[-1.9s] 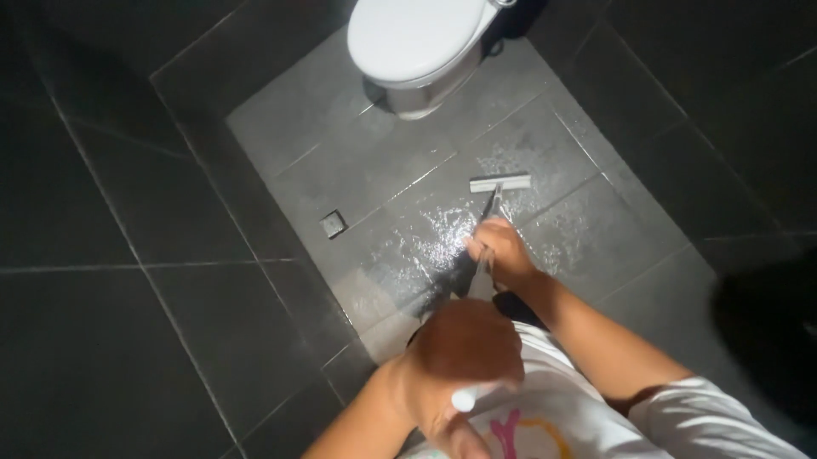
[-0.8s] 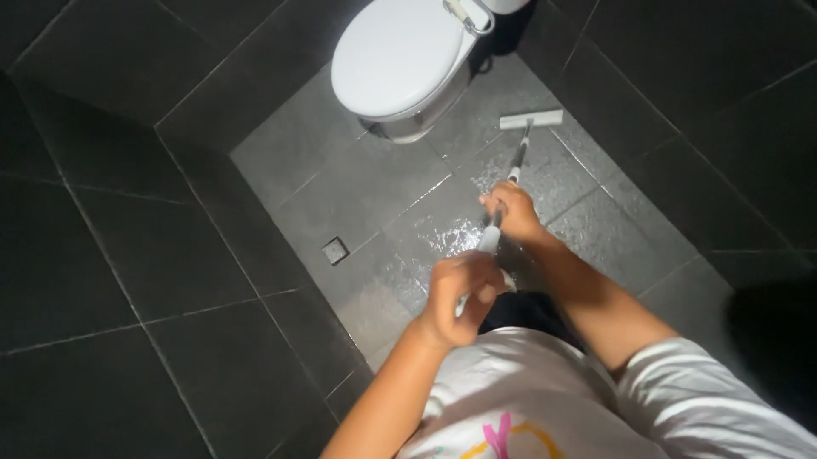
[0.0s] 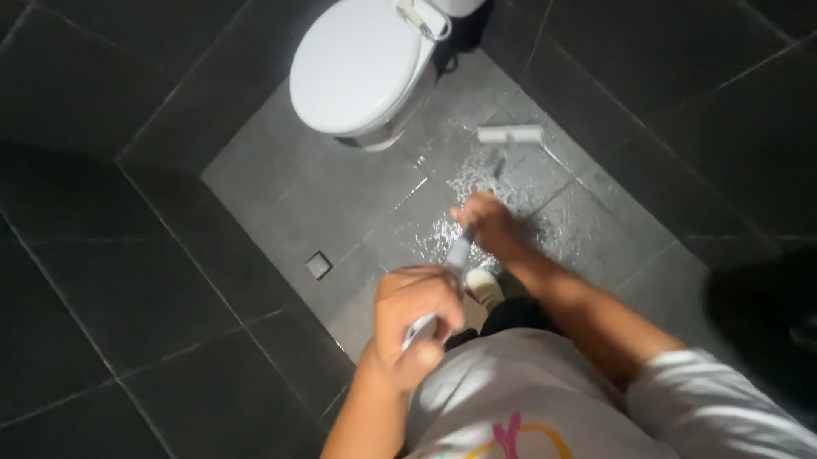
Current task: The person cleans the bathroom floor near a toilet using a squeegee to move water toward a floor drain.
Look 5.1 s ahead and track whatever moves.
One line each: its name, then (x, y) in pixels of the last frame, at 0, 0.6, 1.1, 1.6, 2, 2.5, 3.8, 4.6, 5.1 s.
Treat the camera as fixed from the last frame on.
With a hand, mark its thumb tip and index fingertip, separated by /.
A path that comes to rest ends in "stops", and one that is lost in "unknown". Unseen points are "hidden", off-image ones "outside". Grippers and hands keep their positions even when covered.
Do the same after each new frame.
long-handled white and grey floor squeegee: (467, 237) (479, 218) (494, 255) (482, 234) (493, 244) (474, 279) (458, 240) (437, 258) (425, 282)
left hand: (441, 344)/(447, 330) (480, 300)/(470, 301) (483, 376)/(468, 352) (469, 337)/(461, 321) (466, 363)/(481, 331) (405, 424)/(440, 404) (442, 323)/(446, 325) (416, 337)/(420, 347) (404, 386)/(403, 384)
right hand: (455, 215)/(472, 221) (463, 194)/(481, 200) (489, 229)/(499, 236) (465, 215)/(483, 221) (481, 224)/(496, 228) (465, 262)/(482, 268) (452, 226)/(466, 229) (438, 233)/(450, 234) (425, 252)/(439, 255)

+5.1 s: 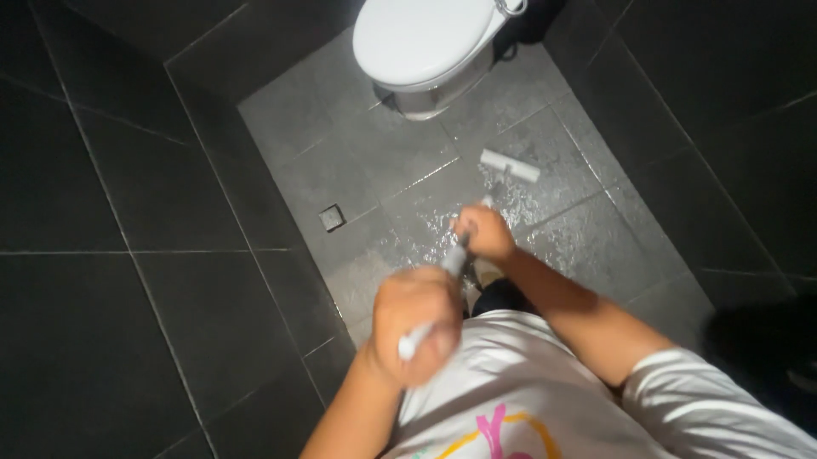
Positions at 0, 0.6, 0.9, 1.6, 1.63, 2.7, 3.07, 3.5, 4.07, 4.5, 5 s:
long-handled white and grey floor squeegee: (461, 247) (453, 281) (430, 235) (444, 277) (446, 269) (405, 261) (374, 338) (359, 264) (379, 331) (380, 337) (383, 299)
left hand: (454, 329)/(444, 331) (455, 432)/(447, 397) (415, 327)/(408, 320) (457, 414)/(437, 388) (455, 394)/(437, 374) (395, 353)/(393, 349) outside/(320, 457) (329, 320)/(334, 333) (348, 439)/(349, 451) (350, 421)/(353, 434) (393, 376)/(395, 396)
right hand: (454, 224)/(467, 230) (450, 265)/(459, 271) (430, 217)/(442, 220) (443, 255)/(454, 257) (441, 246)/(453, 247) (408, 238)/(418, 237) (394, 304)/(402, 307) (369, 242)/(382, 236) (396, 293)/(396, 293) (395, 296)/(390, 302) (386, 274)/(393, 266)

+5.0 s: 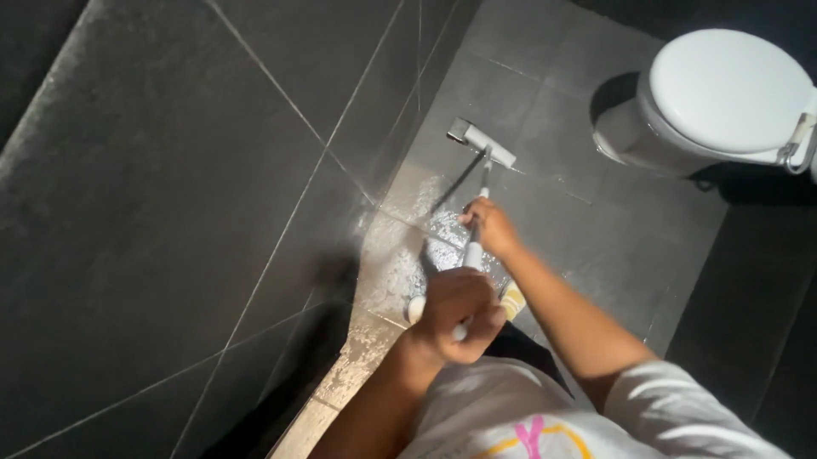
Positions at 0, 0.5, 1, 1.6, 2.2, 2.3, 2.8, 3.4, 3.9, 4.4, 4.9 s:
long-handled white and grey floor squeegee: (476, 236) (409, 287) (358, 267) (368, 222) (381, 243) (386, 229) (365, 304) (407, 295) (477, 225) (480, 271) (497, 288)
left hand: (506, 308)/(488, 321) (410, 401)/(398, 407) (338, 375)/(326, 386) (340, 294)/(331, 308) (363, 330)/(339, 347) (373, 306)/(354, 323) (330, 417)/(310, 409) (337, 448)/(331, 411) (468, 275)/(445, 291) (485, 363)/(456, 362) (517, 397)/(489, 387)
right hand: (460, 216)/(470, 217) (404, 271)/(409, 269) (372, 258)/(369, 250) (380, 206)/(383, 203) (393, 224)/(394, 224) (394, 215)/(397, 214) (376, 294)/(384, 286) (422, 287)/(418, 283) (477, 215)/(477, 209) (490, 256)/(480, 250) (496, 277)/(490, 270)

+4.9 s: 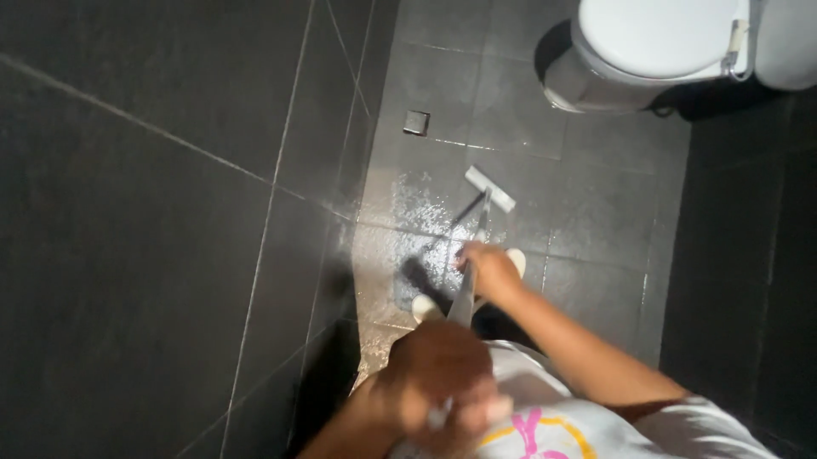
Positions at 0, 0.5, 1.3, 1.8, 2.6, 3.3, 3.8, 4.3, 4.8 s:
long-handled white and grey floor squeegee: (467, 283) (498, 237) (536, 244) (534, 288) (559, 294) (553, 298) (583, 269) (623, 248) (617, 281)
left hand: (498, 401)/(471, 399) (519, 310)/(496, 327) (549, 304)/(532, 313) (570, 385)/(544, 383) (616, 395)/(578, 384) (600, 401)/(584, 387) (623, 359)/(612, 356) (663, 321)/(657, 321) (664, 377)/(639, 361)
right hand: (472, 266)/(463, 261) (485, 217)/(489, 214) (527, 228)/(527, 222) (520, 271)/(514, 271) (548, 280)/(538, 274) (541, 295)/(535, 274) (560, 257)/(558, 255) (591, 234)/(590, 234) (586, 258)/(585, 255)

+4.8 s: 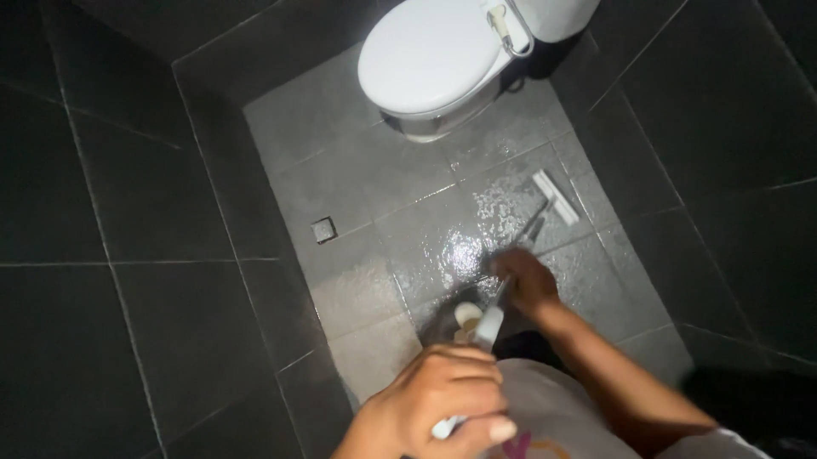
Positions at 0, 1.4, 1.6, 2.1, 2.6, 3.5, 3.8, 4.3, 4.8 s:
long-handled white and grey floor squeegee: (503, 296) (487, 280) (494, 227) (452, 298) (433, 245) (399, 330) (398, 282) (381, 362) (376, 300)
left hand: (502, 430)/(483, 419) (479, 389)/(465, 381) (512, 318)/(496, 325) (438, 391)/(433, 390) (431, 340)/(421, 344) (391, 398)/(381, 401) (406, 385)/(388, 395) (370, 439)/(364, 434) (364, 417)/(358, 421)
right hand: (502, 263)/(502, 259) (489, 248)/(486, 249) (490, 215)/(490, 215) (448, 285)/(449, 279) (436, 228)/(430, 229) (402, 318)/(404, 314) (400, 265)/(400, 264) (392, 341)/(385, 334) (395, 268)/(392, 268)

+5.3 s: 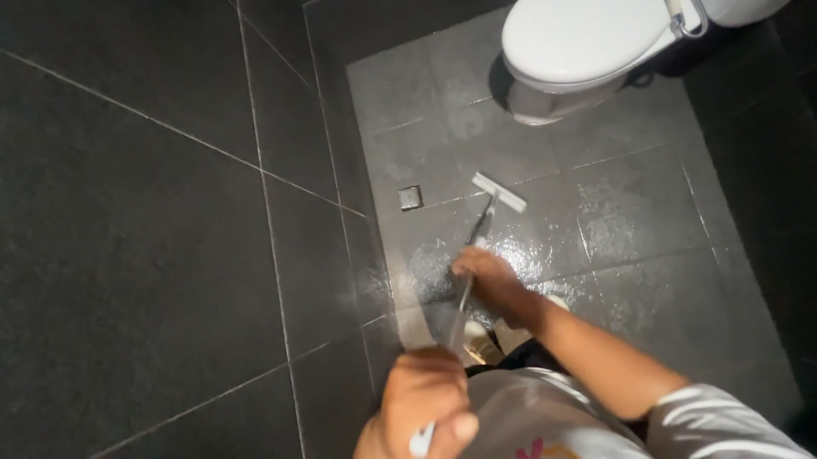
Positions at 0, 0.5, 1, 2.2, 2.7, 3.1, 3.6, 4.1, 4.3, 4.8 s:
long-handled white and grey floor squeegee: (465, 298) (464, 314) (545, 280) (584, 321) (646, 298) (666, 266) (687, 303) (732, 285) (734, 314) (731, 264)
left hand: (470, 420)/(445, 418) (467, 439)/(444, 431) (555, 363)/(523, 373) (652, 456)/(613, 434) (696, 415)/(675, 409) (740, 371)/(723, 367) (814, 404)/(783, 389) outside outside outside/(790, 311)
right hand: (466, 283)/(472, 291) (466, 298)/(461, 288) (546, 274)/(540, 261) (562, 311)/(558, 297) (616, 280)/(613, 276) (630, 244)/(627, 239) (636, 285)/(631, 282) (683, 265)/(678, 263) (679, 292)/(673, 289) (682, 255)/(680, 246)

